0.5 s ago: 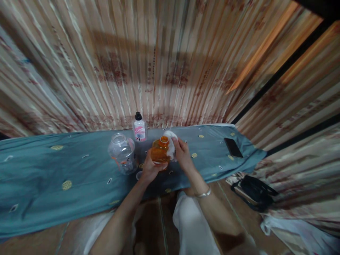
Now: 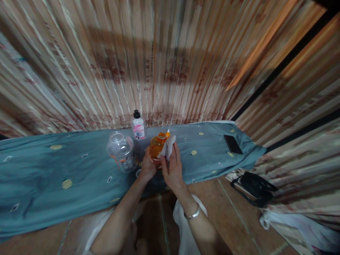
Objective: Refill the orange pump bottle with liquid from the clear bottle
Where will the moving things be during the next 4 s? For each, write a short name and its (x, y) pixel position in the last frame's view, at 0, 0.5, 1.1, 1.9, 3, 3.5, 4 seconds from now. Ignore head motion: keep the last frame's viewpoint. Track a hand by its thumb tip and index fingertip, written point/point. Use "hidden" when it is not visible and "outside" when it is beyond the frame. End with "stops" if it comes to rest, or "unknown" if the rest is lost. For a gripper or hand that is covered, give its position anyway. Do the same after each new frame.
orange pump head with tube: (167, 134) (167, 134) (167, 134) (179, 128) (243, 118) (172, 117) (163, 130)
white paper tissue: (168, 146) (183, 147) (172, 162) stops
right hand: (163, 157)/(169, 143) (181, 154)/(179, 147) (172, 145)/(171, 141) (176, 132)/(176, 125) (244, 113)/(235, 113) (163, 123)/(164, 120) (155, 137)/(155, 134)

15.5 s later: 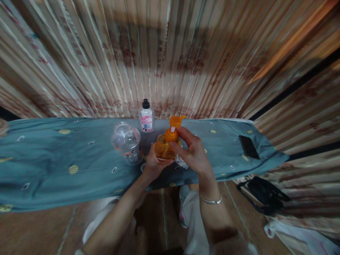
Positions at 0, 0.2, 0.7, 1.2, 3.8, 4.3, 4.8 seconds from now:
right hand: (169, 143)/(169, 129) (167, 142)/(171, 128) (167, 143)/(172, 126) (167, 143)/(174, 122) (167, 143)/(177, 121) (168, 142)/(169, 131) (165, 141)/(167, 134)

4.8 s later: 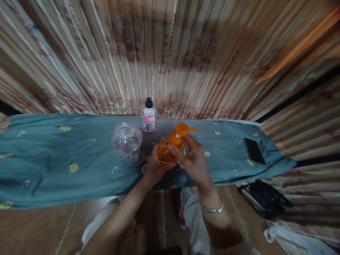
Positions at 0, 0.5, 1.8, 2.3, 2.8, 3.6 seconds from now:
right hand: (168, 145)/(171, 137) (168, 143)/(173, 134) (169, 145)/(172, 133) (170, 144)/(173, 136) (170, 143)/(173, 135) (167, 153)/(171, 139)

